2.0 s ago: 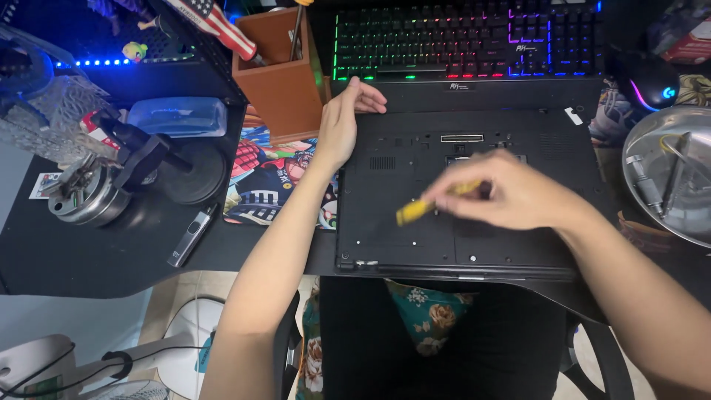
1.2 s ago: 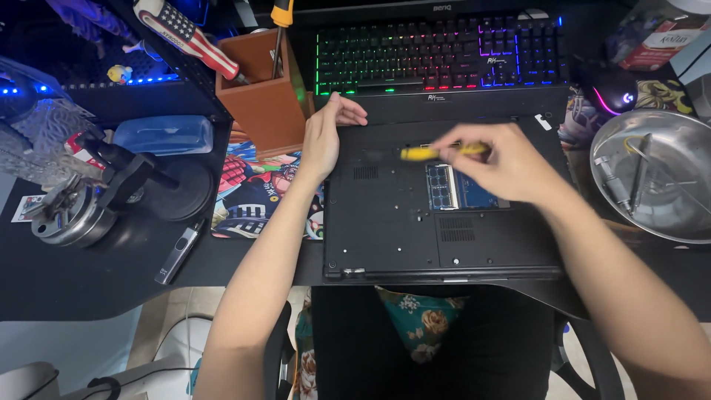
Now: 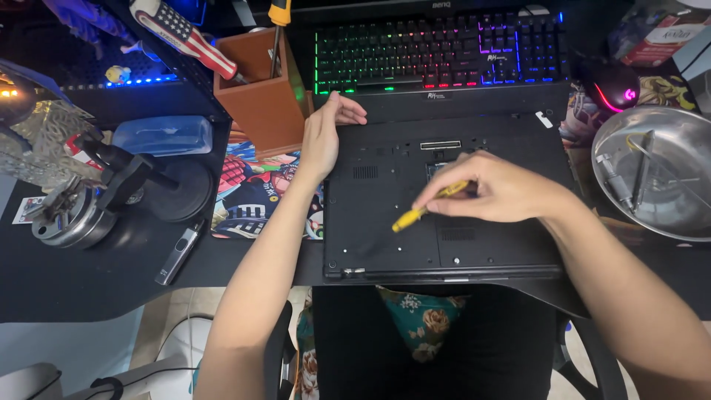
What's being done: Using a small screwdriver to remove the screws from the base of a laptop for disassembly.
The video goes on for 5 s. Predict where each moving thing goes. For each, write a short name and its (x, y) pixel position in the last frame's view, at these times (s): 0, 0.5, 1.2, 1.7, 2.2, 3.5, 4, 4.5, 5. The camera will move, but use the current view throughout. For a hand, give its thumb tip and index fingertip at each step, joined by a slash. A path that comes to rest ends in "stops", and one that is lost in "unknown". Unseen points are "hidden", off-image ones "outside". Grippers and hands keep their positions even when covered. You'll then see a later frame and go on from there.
yellow-handled brush with black bristles: (416, 214) (431, 204) (435, 146) (441, 137) (438, 164) (410, 214) (386, 235) (413, 216) (418, 171)
right hand: (431, 215)/(417, 221) (443, 207)/(432, 211) (456, 151)/(443, 147) (461, 147)/(448, 142) (457, 151)/(446, 144) (424, 211)/(413, 216) (404, 233)/(391, 240) (425, 215)/(414, 220) (438, 177)/(425, 179)

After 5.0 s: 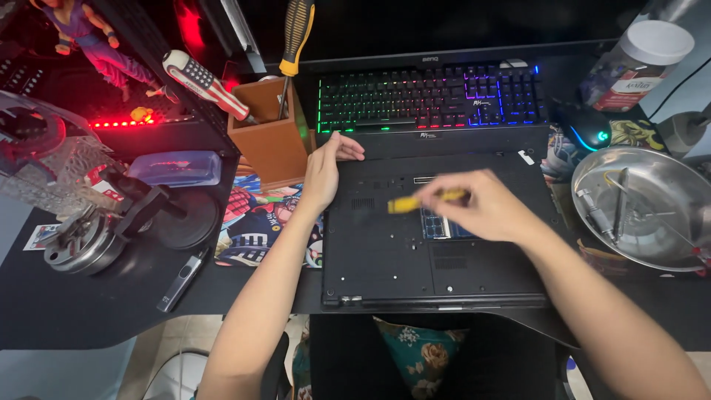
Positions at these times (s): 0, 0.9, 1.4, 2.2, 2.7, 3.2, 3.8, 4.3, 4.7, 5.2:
yellow-handled brush with black bristles: (410, 203) (424, 190) (419, 257) (432, 245) (430, 185) (424, 191) (404, 180) (362, 185) (356, 222) (376, 272)
left hand: (332, 131)/(364, 152) (331, 132)/(363, 153) (331, 133)/(363, 154) (334, 133)/(363, 155) (333, 134)/(363, 153) (332, 134)/(363, 154) (322, 129)/(362, 144) (307, 128)/(358, 137) (317, 131)/(362, 141) (342, 141)/(368, 155)
right hand: (428, 209)/(417, 211) (444, 182)/(432, 179) (429, 251)/(418, 256) (444, 238)/(430, 240) (448, 197)/(437, 196) (443, 191)/(432, 187) (421, 183)/(411, 178) (377, 184)/(370, 178) (372, 225)/(364, 223) (384, 260)/(373, 267)

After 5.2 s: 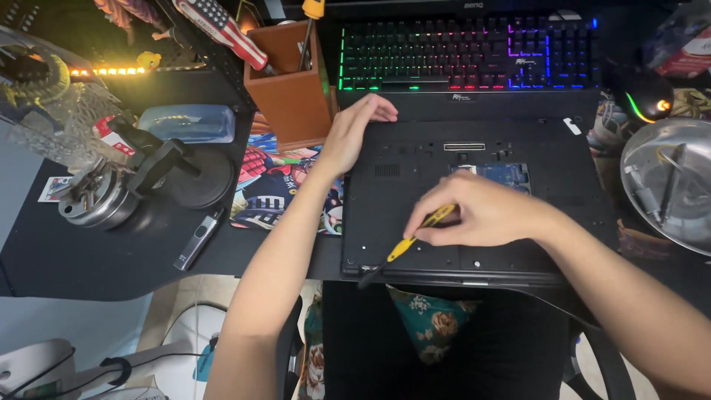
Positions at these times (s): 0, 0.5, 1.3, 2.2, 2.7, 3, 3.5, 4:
yellow-handled brush with black bristles: (407, 242) (423, 225) (428, 175) (446, 147) (448, 141) (449, 144) (464, 148) (470, 137)
left hand: (371, 96)/(398, 113) (367, 94)/(398, 114) (359, 89)/(396, 111) (359, 89)/(396, 111) (359, 88)/(396, 112) (361, 89)/(396, 112) (371, 95)/(396, 113) (387, 110)/(396, 111)
right hand: (416, 229)/(403, 236) (433, 217)/(422, 219) (448, 170)/(438, 166) (467, 149)/(455, 141) (468, 150)/(456, 140) (470, 147)/(458, 138) (484, 151)/(471, 144) (492, 143)/(478, 133)

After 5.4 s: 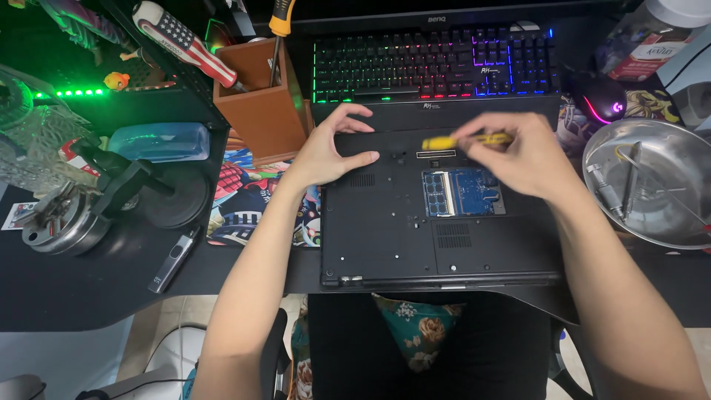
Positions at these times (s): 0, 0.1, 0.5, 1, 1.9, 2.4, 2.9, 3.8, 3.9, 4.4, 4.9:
yellow-handled brush with black bristles: (447, 142) (446, 137) (429, 156) (427, 204) (395, 257) (423, 232) (440, 207) (444, 144) (440, 152) (444, 164) (454, 144)
left hand: (376, 159)/(373, 112) (377, 156)/(373, 113) (346, 109)/(368, 114) stops
right hand: (467, 151)/(452, 144) (466, 147)/(452, 139) (449, 161)/(435, 154) (441, 192)/(426, 193) (403, 250)/(393, 257) (439, 226)/(426, 229) (454, 197)/(437, 197) (461, 153)/(449, 146) (460, 153)/(447, 145) (462, 162)/(448, 158) (468, 150)/(458, 152)

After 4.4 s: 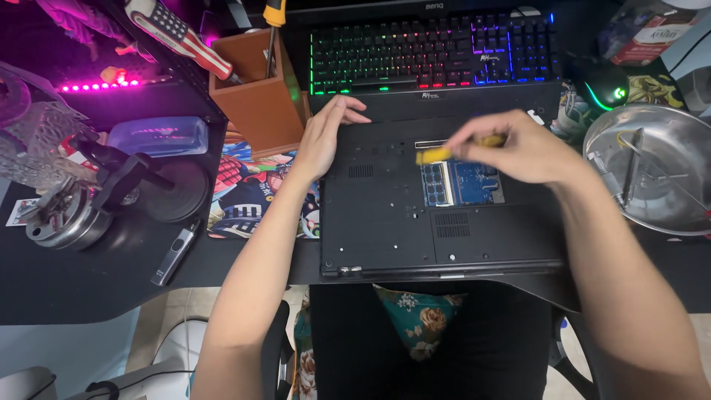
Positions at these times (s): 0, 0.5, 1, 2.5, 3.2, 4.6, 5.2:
yellow-handled brush with black bristles: (440, 153) (450, 133) (456, 138) (440, 139) (431, 144) (451, 132) (439, 215)
left hand: (338, 99)/(366, 109) (340, 99)/(364, 109) (340, 100)/(364, 110) (339, 99)/(363, 110) (347, 107)/(365, 107) (373, 147)/(367, 110) (367, 127)/(367, 114)
right hand: (458, 151)/(444, 147) (464, 139)/(454, 141) (472, 139)/(462, 141) (454, 144)/(443, 147) (451, 152)/(438, 147) (464, 141)/(453, 140) (451, 211)/(436, 215)

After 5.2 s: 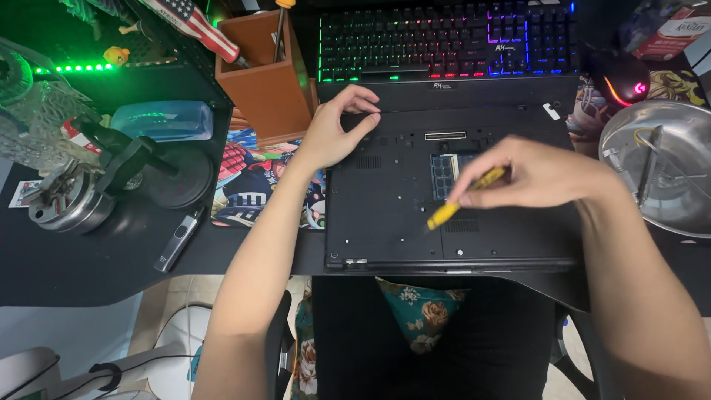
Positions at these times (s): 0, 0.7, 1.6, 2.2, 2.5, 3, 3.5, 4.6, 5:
yellow-handled brush with black bristles: (449, 210) (394, 238) (454, 198) (469, 156) (466, 142) (467, 131) (465, 132) (466, 126) (466, 126)
left hand: (377, 117)/(377, 103) (376, 118)/(378, 101) (376, 118)/(377, 105) (373, 107)/(377, 102) (370, 103)/(377, 99) (365, 98)/(376, 95) (364, 100)/(374, 98) stops
right hand: (462, 206)/(446, 209) (408, 234)/(395, 240) (469, 196)/(453, 198) (484, 154)/(470, 154) (483, 142)/(472, 141) (483, 132)/(471, 129) (480, 131)/(470, 125) (483, 128)/(470, 124) (483, 134)/(469, 127)

